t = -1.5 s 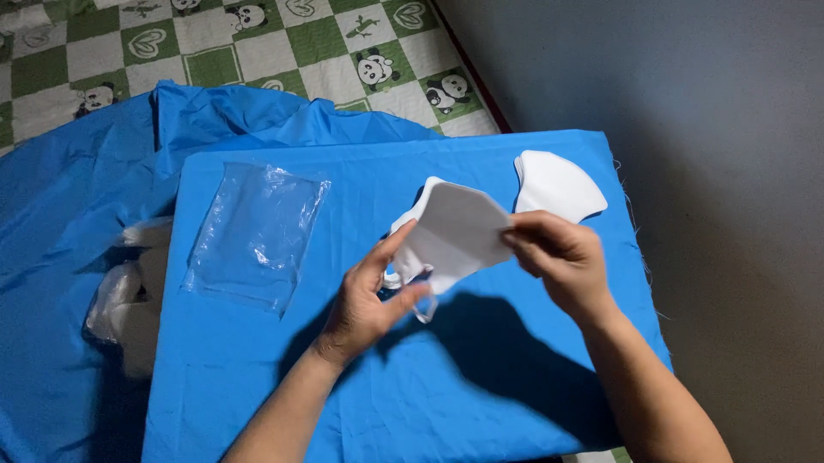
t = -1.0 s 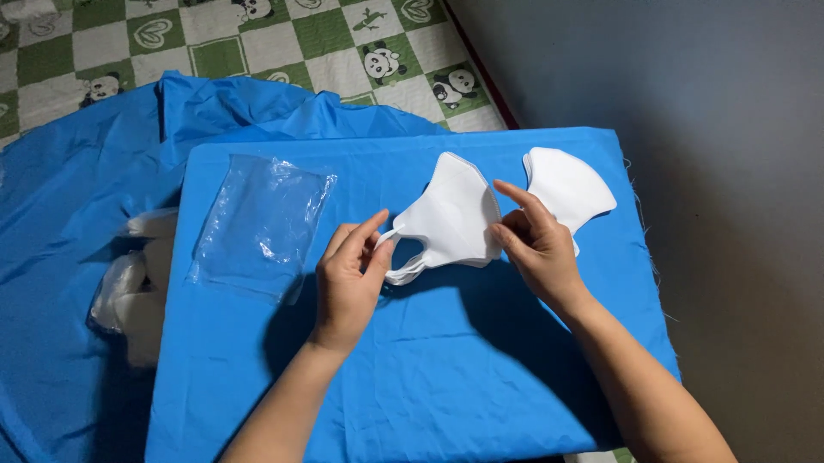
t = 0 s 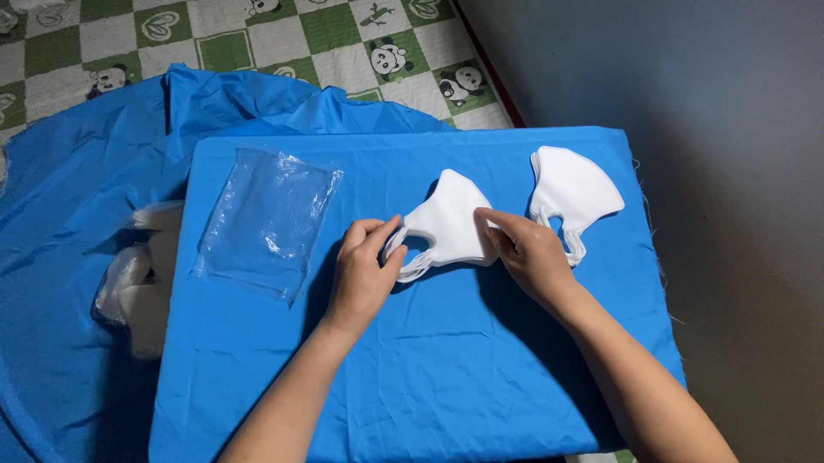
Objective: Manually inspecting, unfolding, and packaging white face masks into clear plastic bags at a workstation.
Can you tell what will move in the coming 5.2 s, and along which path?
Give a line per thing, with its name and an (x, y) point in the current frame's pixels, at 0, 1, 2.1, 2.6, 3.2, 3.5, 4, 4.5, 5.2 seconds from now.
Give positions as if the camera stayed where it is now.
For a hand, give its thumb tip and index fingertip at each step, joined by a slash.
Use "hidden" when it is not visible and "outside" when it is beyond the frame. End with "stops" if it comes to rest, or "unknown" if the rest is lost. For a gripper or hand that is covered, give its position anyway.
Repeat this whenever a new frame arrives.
white face mask: (573, 186) (570, 185) (466, 232) (467, 211) (455, 218) (456, 220) (455, 222) (462, 222) (462, 222)
left hand: (400, 247)/(397, 217) (405, 239)/(390, 214) (436, 278)/(417, 211) (399, 245)/(392, 207) (400, 246)/(399, 217) (401, 247)/(398, 218) (401, 250)/(400, 220) (408, 240)/(391, 214) (405, 237)/(390, 213)
right hand: (497, 231)/(485, 207) (578, 202)/(612, 174) (516, 242)/(507, 221) (507, 226)/(514, 178) (495, 230)/(493, 188) (497, 230)/(488, 198) (495, 232)/(482, 211) (590, 199)/(621, 160) (587, 197)/(612, 176)

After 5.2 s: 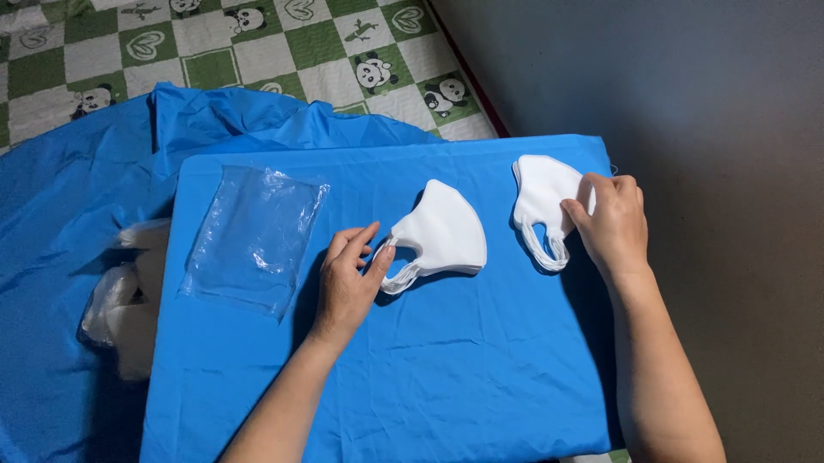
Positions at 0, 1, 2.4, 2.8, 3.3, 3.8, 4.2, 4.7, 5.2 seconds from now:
white face mask: (552, 193) (554, 181) (438, 230) (441, 232) (441, 232) (441, 232) (441, 232) hidden hidden
white face mask: hidden hidden (551, 195) (551, 195) (551, 195) (549, 194) (553, 181) (446, 224) (442, 229)
right hand: (567, 203)/(590, 182) (590, 192)/(598, 188) (478, 237)/(464, 220) (488, 230)/(477, 213) (561, 208)/(594, 174) (563, 209)/(591, 176) (594, 189)/(597, 184) (490, 237)/(492, 196) (482, 235)/(475, 205)

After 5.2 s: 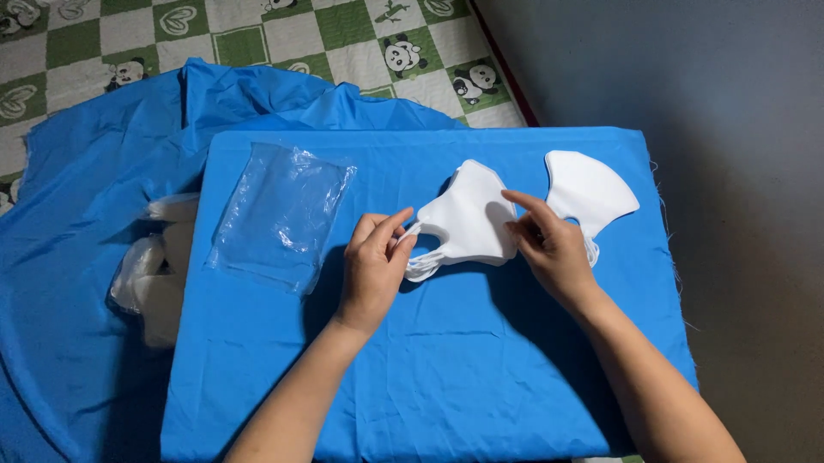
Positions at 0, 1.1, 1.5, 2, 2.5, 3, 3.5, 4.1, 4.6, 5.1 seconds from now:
white face mask: (588, 190) (588, 190) (588, 190) (587, 190) (598, 169) (481, 212) (473, 215) (468, 221) stops
right hand: (511, 226)/(506, 195) (598, 198)/(614, 163) (603, 201)/(632, 166) (604, 201)/(625, 173) (632, 185)/(638, 180) (522, 228)/(523, 196) (516, 223)/(515, 189) (506, 226)/(494, 205) (508, 229)/(496, 214) (603, 201)/(629, 164)

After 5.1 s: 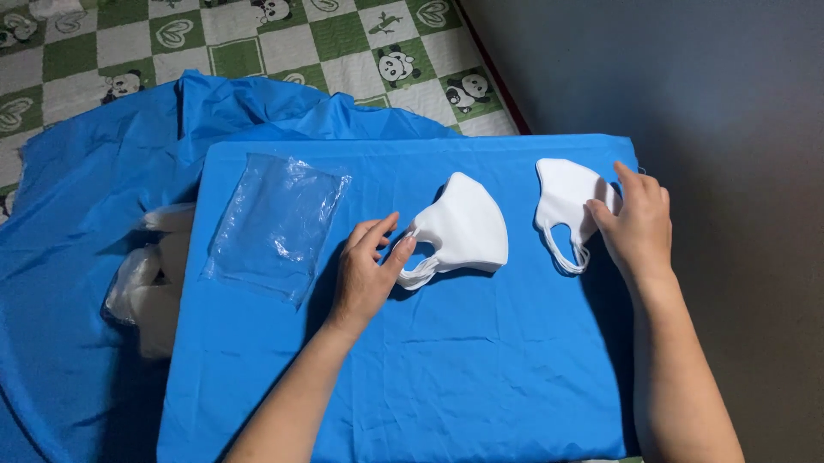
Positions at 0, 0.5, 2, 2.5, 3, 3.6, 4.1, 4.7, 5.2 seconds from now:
white face mask: (572, 197) (575, 194) (487, 208) (469, 215) (463, 222) (475, 219) stops
right hand: (594, 203)/(618, 167) (593, 205)/(617, 170) (524, 221)/(535, 178) (507, 225)/(512, 187) (501, 230)/(489, 208) (512, 224)/(500, 201) (583, 211)/(610, 170) (584, 211)/(614, 173) (618, 192)/(618, 187)

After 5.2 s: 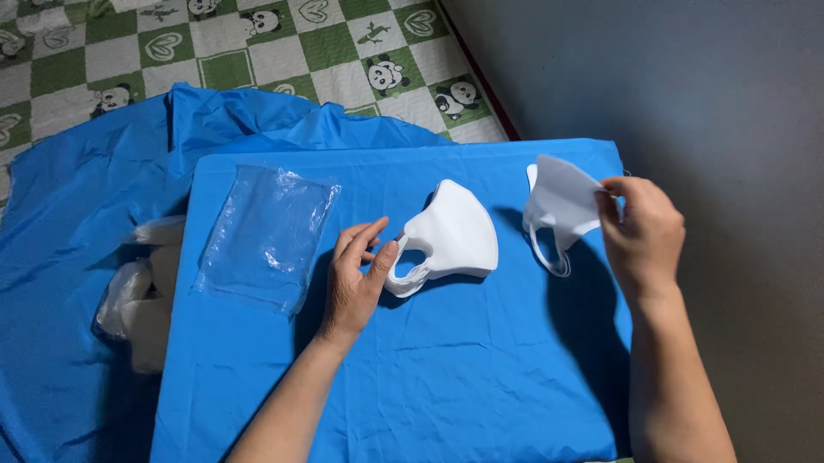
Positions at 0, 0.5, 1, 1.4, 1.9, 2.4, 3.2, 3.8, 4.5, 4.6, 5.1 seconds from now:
white face mask: (565, 197) (463, 253) (467, 218) (456, 225) (454, 231) (456, 232) (456, 232) (456, 232) hidden hidden hidden
white face mask: hidden (566, 200) (566, 200) (566, 200) (566, 200) (566, 200) (557, 198) (541, 206) (455, 224) (453, 224) (448, 231)
left hand: (394, 246)/(386, 219) (435, 284)/(419, 223) (395, 250)/(385, 215) (400, 254)/(395, 223) (394, 261)/(402, 228) (401, 258)/(397, 226) (406, 249)/(394, 223) (413, 278)/(403, 217) (394, 251)/(388, 216) (394, 251)/(387, 217) (397, 260)/(394, 227)
right hand: (603, 194)/(603, 190) (510, 251)/(503, 238) (509, 221)/(515, 183) (495, 226)/(495, 195) (490, 230)/(477, 221) (502, 228)/(490, 210) (576, 211)/(599, 175) (585, 221)/(581, 210) (502, 223)/(499, 192) (498, 224)/(495, 194) (491, 230)/(478, 216)

